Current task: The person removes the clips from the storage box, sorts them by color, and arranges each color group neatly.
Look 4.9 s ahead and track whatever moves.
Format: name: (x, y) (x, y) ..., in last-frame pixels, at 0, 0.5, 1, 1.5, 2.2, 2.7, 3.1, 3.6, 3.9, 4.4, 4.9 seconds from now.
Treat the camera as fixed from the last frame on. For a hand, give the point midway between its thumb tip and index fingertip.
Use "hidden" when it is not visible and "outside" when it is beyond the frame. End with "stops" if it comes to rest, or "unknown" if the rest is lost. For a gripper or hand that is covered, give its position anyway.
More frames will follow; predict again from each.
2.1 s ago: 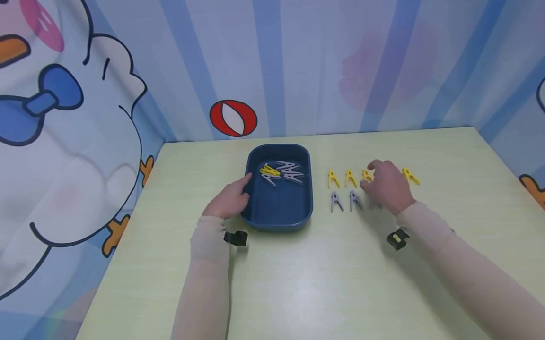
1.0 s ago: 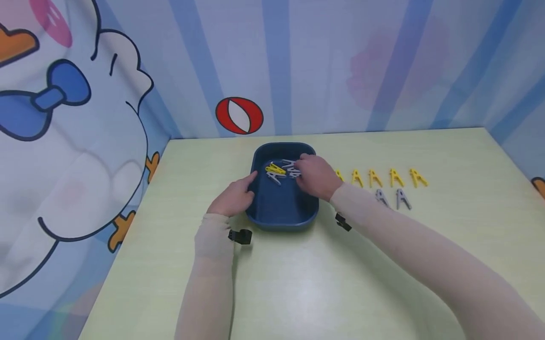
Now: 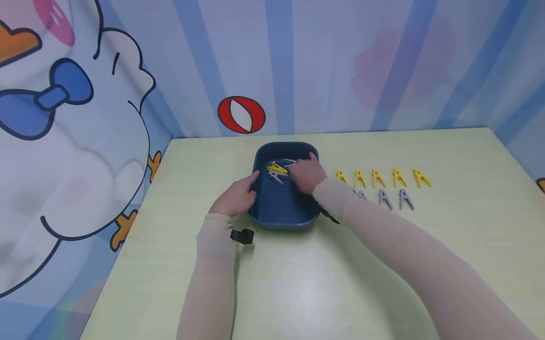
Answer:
gray-lavender clothes clip: hidden hidden hidden hidden (356, 162) (397, 171) (419, 181) (426, 188) (427, 190) (428, 192) (429, 195)
right hand: (292, 175) (291, 176) (291, 174) (304, 168) (353, 166) (389, 174) (409, 184) (417, 191) (419, 194) (418, 196) (410, 183)

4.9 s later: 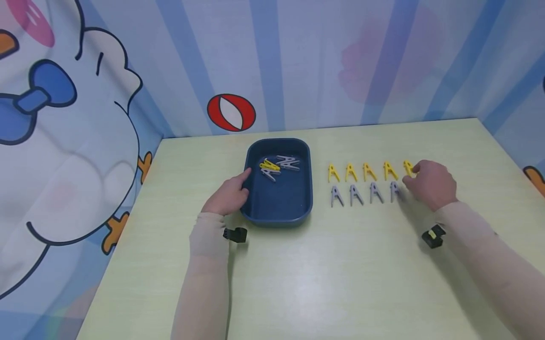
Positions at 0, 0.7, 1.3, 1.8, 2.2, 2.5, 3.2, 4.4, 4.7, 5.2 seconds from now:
yellow clothes clip: (270, 165) (270, 165) (270, 165) (270, 165) (263, 166) (264, 166) hidden hidden (278, 177) (288, 156)
right hand: (400, 176) (325, 157) (276, 170) (271, 176) (269, 175) (268, 171) (269, 182) (277, 182) (278, 174) (289, 158)

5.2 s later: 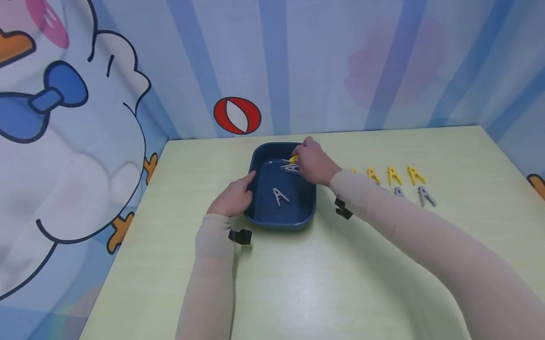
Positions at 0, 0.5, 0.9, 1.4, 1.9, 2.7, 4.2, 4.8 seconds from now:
yellow clothes clip: (294, 160) (334, 147) (383, 142) (418, 147) hidden hidden (434, 172) (434, 172)
right hand: (294, 161) (325, 151) (370, 146) (406, 152) (419, 163) (415, 173) (372, 142) (301, 162)

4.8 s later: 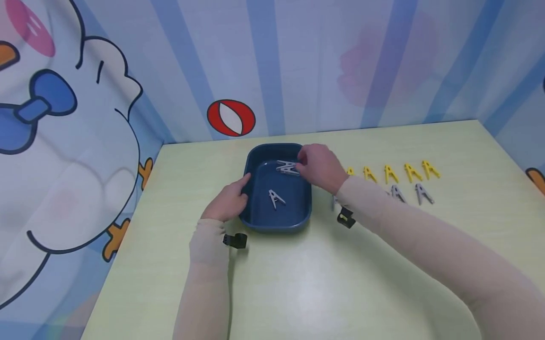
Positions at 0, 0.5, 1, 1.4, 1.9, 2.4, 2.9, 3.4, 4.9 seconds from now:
gray-lavender clothes clip: (276, 197) (276, 197) (272, 195) hidden hidden hidden (329, 152) (389, 153) (440, 188)
right hand: (296, 163) (271, 184) (268, 194) (271, 195) (275, 185) (289, 170) (325, 156) (377, 156) (425, 186)

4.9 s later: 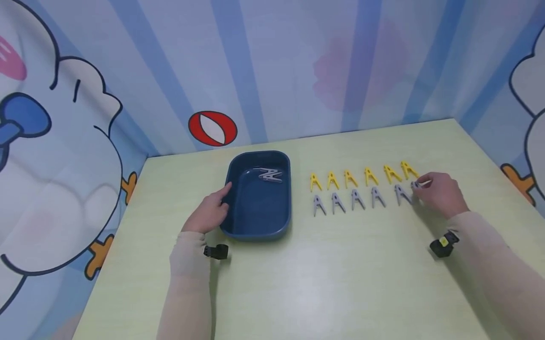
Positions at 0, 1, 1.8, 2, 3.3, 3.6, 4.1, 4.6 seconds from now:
gray-lavender clothes clip: (271, 177) (271, 177) (271, 177) (264, 178) (292, 164) (314, 180) (319, 211) (320, 220)
right hand: (405, 186) (327, 159) (272, 176) (270, 178) (289, 166) (310, 180) (317, 217) (316, 223)

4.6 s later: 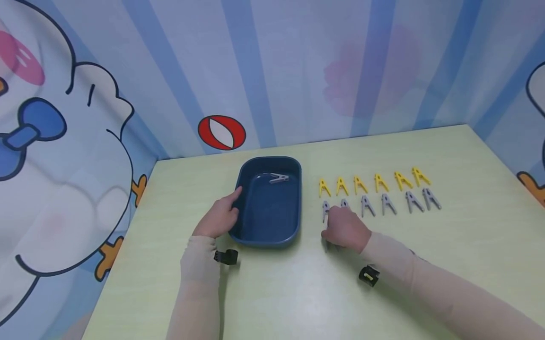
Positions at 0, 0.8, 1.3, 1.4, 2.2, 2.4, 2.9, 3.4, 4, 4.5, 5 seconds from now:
gray-lavender clothes clip: (329, 225) (331, 238) stops
gray-lavender clothes clip: (278, 178) (278, 178) (278, 178) (278, 178) (266, 182) hidden hidden hidden hidden hidden (326, 207)
right hand: (325, 229) (317, 205) (284, 178) (280, 175) (273, 185) (270, 188) (271, 189) (273, 193) (273, 190) (291, 192) (324, 210)

